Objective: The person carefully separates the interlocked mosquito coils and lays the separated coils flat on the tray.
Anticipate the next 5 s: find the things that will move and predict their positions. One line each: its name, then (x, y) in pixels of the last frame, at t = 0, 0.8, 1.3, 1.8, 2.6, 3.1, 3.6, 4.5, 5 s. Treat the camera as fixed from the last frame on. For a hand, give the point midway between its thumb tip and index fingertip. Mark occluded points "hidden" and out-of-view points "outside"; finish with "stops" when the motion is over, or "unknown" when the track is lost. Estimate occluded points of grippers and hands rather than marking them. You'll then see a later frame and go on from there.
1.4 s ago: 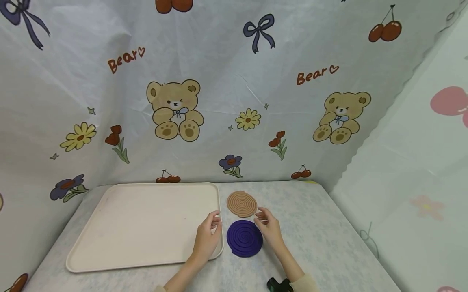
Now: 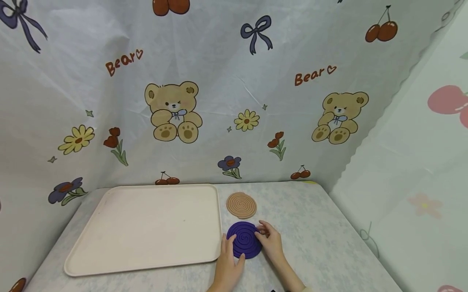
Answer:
purple spiral mosquito coil: (244, 239) (246, 238) (243, 236) (233, 222) (210, 201) (195, 198) (193, 201) (190, 198) (188, 196)
purple spiral mosquito coil: (244, 239) (246, 238) (243, 236) (233, 222) (210, 201) (195, 198) stops
left hand: (243, 246) (241, 243) (234, 238) (215, 221) (191, 200) (176, 197) (174, 196) (170, 195) (166, 194)
right hand: (260, 228) (261, 228) (261, 226) (255, 213) (231, 193) (219, 188) stops

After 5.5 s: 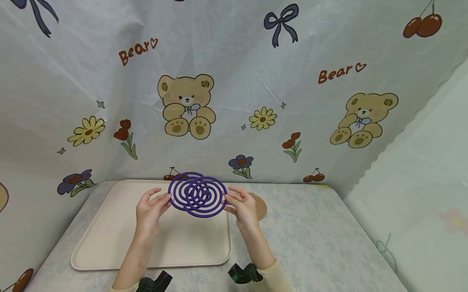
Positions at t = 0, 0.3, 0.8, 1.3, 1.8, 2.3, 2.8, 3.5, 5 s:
purple spiral mosquito coil: (189, 192) (174, 187) (158, 190) (156, 199) stops
purple spiral mosquito coil: (205, 197) (207, 197) (206, 197) (206, 197) (205, 198) (205, 198) (201, 195) (192, 194) (191, 197)
left hand: (168, 192) (156, 193) (144, 200) (143, 207) (143, 206) (138, 200) (141, 189) (141, 187) (152, 188)
right hand: (229, 193) (229, 192) (229, 193) (229, 193) (228, 194) (226, 196) (222, 194) (211, 194) (223, 192)

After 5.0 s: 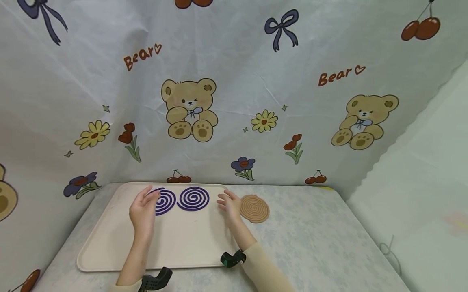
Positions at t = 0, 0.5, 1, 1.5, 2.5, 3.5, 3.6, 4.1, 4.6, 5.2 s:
tan interlocked mosquito coils: (254, 208) (254, 208) (254, 208) (257, 210) (259, 209) (245, 206) (241, 207) (223, 217) (210, 227) (208, 230)
left hand: (156, 190) (184, 193) (220, 193) (245, 201) (248, 200) (228, 202) (223, 202) (201, 209) (186, 217) (185, 218)
right hand: (225, 193) (248, 192) (263, 194) (272, 200) (270, 202) (262, 202) (259, 203) (243, 209) (232, 216) (230, 216)

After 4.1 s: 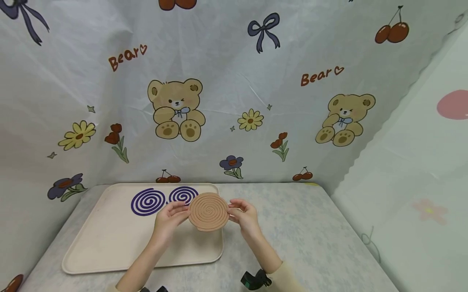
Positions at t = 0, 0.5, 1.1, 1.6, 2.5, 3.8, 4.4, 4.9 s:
tan interlocked mosquito coils: (208, 212) (196, 221) (194, 225) (196, 225) (193, 226) (196, 230) (195, 227) (192, 229)
left hand: (189, 208) (175, 215) (173, 217) (176, 213) (172, 217) (174, 226) (173, 220) (170, 220)
right hand: (231, 206) (219, 212) (217, 213) (218, 215) (219, 213) (222, 213) (221, 217) (218, 222)

